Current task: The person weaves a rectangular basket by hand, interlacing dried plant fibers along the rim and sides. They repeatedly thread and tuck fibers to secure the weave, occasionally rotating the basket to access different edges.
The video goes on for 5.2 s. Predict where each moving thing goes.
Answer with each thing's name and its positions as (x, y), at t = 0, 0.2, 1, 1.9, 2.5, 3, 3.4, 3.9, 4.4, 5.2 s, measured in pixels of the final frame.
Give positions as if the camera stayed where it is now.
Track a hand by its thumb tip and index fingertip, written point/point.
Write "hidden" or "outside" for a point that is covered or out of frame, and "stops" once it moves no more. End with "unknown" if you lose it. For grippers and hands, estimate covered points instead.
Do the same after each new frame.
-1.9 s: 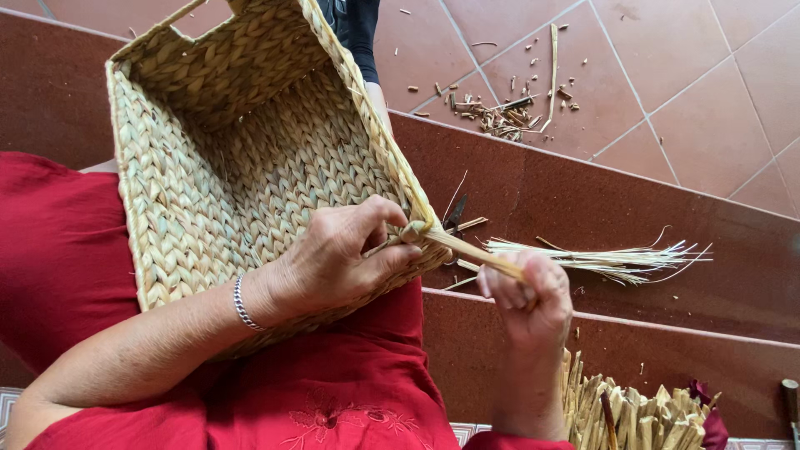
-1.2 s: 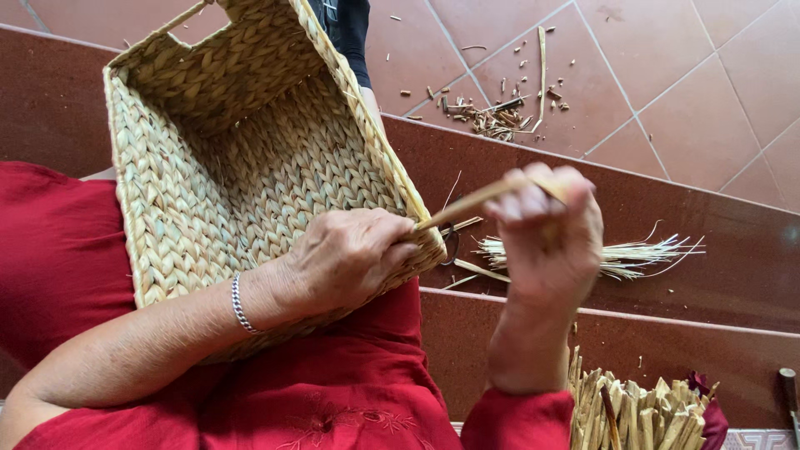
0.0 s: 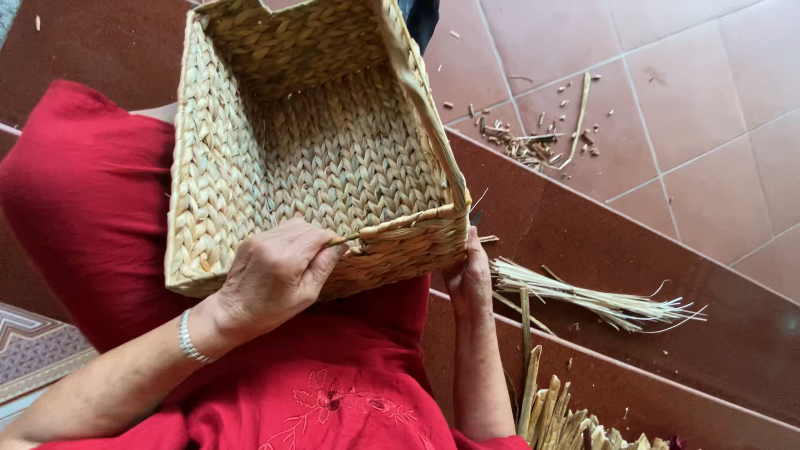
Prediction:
rectangular woven basket: (315, 150) (314, 128) (338, 63) (319, 42) (322, 41) (325, 44) (318, 39) (319, 39) (312, 38) (306, 36)
dried fiber weaving strand: (425, 106) (433, 89) (178, 194) (197, 123) (246, 160) (273, 147) (261, 149) (274, 147) (259, 156) (294, 161)
left hand: (341, 249)/(334, 242) (333, 228)/(319, 225) (278, 209)/(271, 157) (181, 106)/(170, 80) (270, 159)/(269, 151) (293, 161)/(291, 150) (283, 158)/(283, 146) (294, 160)/(289, 145) (288, 156)/(287, 149) (285, 205)/(276, 144)
right hand: (475, 228)/(452, 215) (472, 224)/(457, 206) (397, 193)/(428, 158) (297, 157)/(313, 154) (298, 159)/(313, 155) (303, 156)/(313, 152) (300, 154)/(304, 147) (304, 153)/(302, 147) (295, 157)/(288, 146) (342, 149)/(338, 157)

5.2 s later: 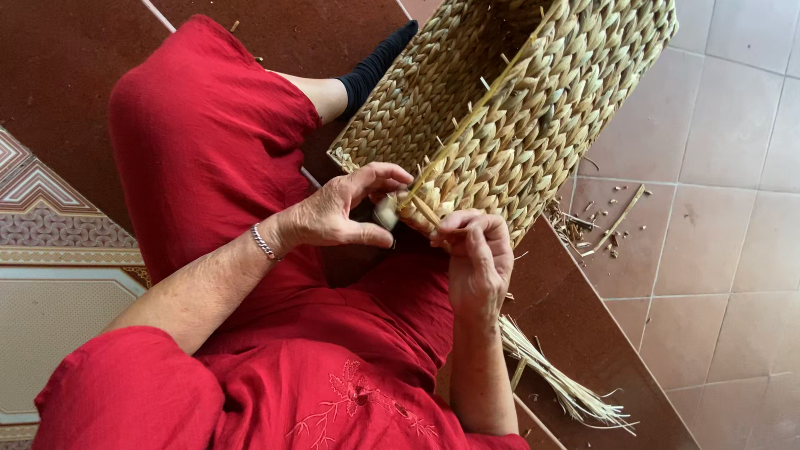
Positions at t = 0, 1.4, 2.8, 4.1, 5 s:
dried fiber weaving strand: (422, 209) (332, 193) (371, 175) (378, 177) (413, 197)
left hand: (390, 240)/(407, 178) (385, 191)/(392, 186) (380, 172)/(391, 164) (397, 187)/(399, 180) (400, 211)/(389, 166)
right hand: (480, 228)/(471, 232) (384, 281)/(400, 256) (412, 201)/(417, 191) (410, 202)/(418, 191) (443, 240)/(438, 239)

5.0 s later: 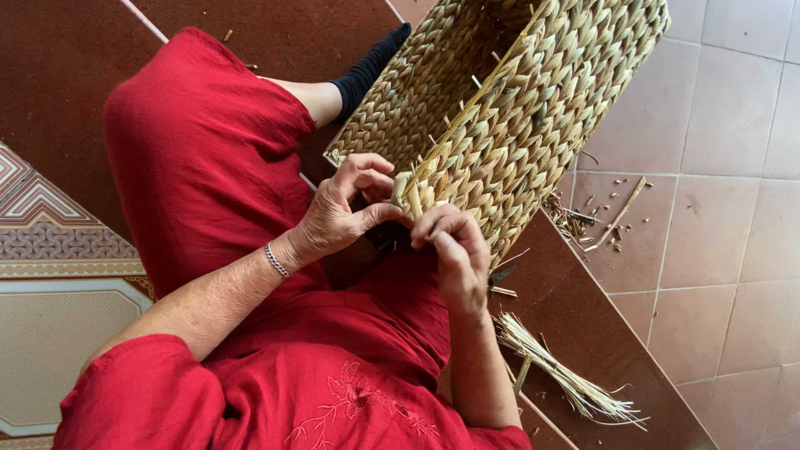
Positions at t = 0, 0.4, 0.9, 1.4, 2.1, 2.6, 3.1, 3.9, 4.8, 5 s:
rectangular woven basket: (498, 110) (499, 108) (504, 105) (508, 111) (515, 111) (514, 112) (510, 111) (512, 113) (507, 106) (506, 108)
dried fiber weaving strand: (410, 198) (438, 226) (465, 201) (462, 193) (393, 141) (384, 147) (391, 168) (394, 171) (436, 202) (442, 207)
left hand: (398, 212)/(386, 167) (399, 205)/(395, 198) (414, 203)/(422, 186) (418, 203)/(418, 195) (403, 132)/(401, 117) (360, 140)/(375, 114) (392, 180)/(397, 169) (401, 182)/(410, 167) (396, 186)/(408, 176) (397, 198)/(398, 176)
right hand: (441, 239)/(436, 239) (512, 249)/(503, 259) (455, 214)/(479, 190) (430, 208)/(454, 187) (427, 212)/(438, 192) (415, 210)/(419, 188) (420, 211)/(425, 189) (418, 198)/(427, 190) (475, 220)/(473, 223) (491, 228)/(490, 229)

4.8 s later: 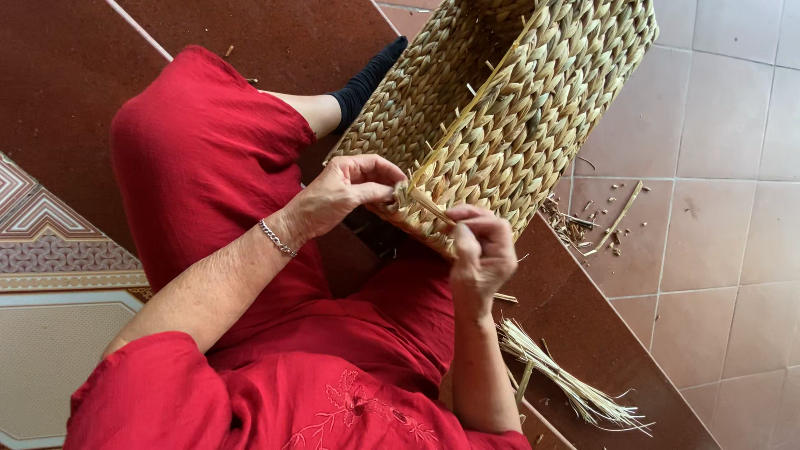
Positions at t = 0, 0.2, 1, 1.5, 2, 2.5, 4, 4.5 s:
dried fiber weaving strand: (430, 205) (435, 210) (390, 145) (390, 142) (384, 153) (399, 169) (401, 170) (405, 171)
left hand: (392, 191)/(403, 180) (392, 202)/(393, 181) (406, 182)/(408, 189) (395, 163)/(391, 150) (374, 170)/(387, 138) (396, 156)/(405, 149) (414, 169)/(414, 154) (418, 171)/(418, 156)
right hand: (467, 222)/(465, 225) (483, 230)/(482, 230) (456, 179)/(455, 167) (430, 194)/(420, 176) (421, 194)/(406, 177) (435, 193)/(439, 173) (432, 181)/(440, 178) (434, 180)/(440, 178)

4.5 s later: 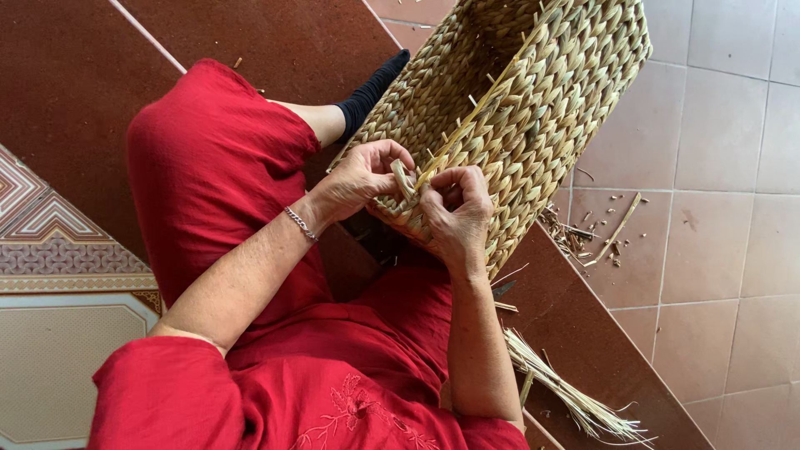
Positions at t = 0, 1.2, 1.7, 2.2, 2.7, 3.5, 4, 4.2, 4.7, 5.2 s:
dried fiber weaving strand: (402, 177) (408, 180) (405, 183) (412, 190) (447, 199) (434, 191) (402, 171) (408, 180) (412, 185) (411, 188)
left hand: (415, 177)/(415, 163) (416, 183)/(422, 170) (415, 187)/(424, 180) (401, 197)/(419, 180) (417, 206)/(413, 194) (430, 206)/(422, 191) (413, 182)/(416, 182) (400, 168)/(389, 139) (395, 179)/(406, 167) (409, 187)/(410, 175)
right hand: (430, 186)/(436, 185) (435, 186)/(438, 181) (430, 188)/(434, 189) (452, 197)/(451, 204) (477, 208)/(472, 198) (460, 182)/(456, 190) (438, 186)/(448, 173) (435, 189)/(449, 177) (433, 189)/(444, 184) (432, 191)/(444, 189)

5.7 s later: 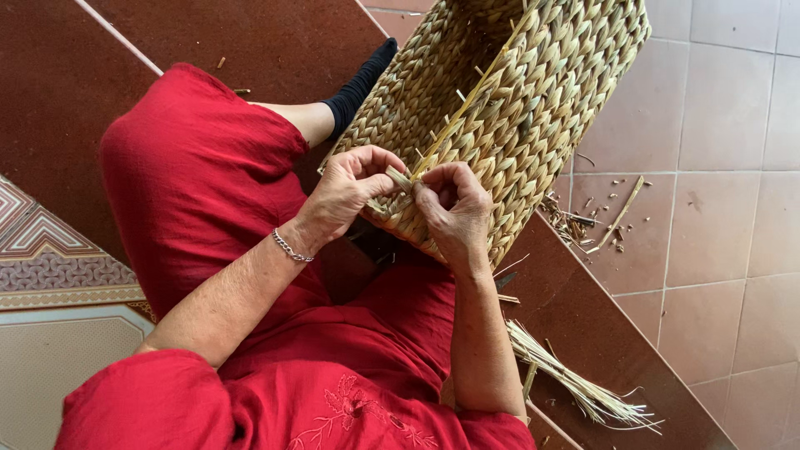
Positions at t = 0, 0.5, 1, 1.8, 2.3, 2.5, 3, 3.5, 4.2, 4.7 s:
dried fiber weaving strand: (399, 179) (401, 181) (422, 184) (421, 176) (396, 167) (398, 161) (404, 168) (404, 173) (408, 171) (413, 168)
left hand: (396, 182)/(403, 171) (396, 178)/(402, 175) (390, 187)/(397, 169) (416, 188)/(405, 178) (397, 172)/(405, 176) (402, 170)/(404, 172) (392, 172)/(406, 159) (400, 169)/(403, 159) (408, 167)/(413, 156) (416, 162)/(421, 163)
right hand: (420, 185)/(427, 181) (417, 190)/(421, 178) (449, 183)/(449, 190) (451, 169)/(451, 172) (441, 175)/(445, 173) (431, 172)/(442, 172) (428, 168)/(439, 167) (427, 172)/(437, 172) (429, 173)/(434, 168) (430, 174)/(432, 162)

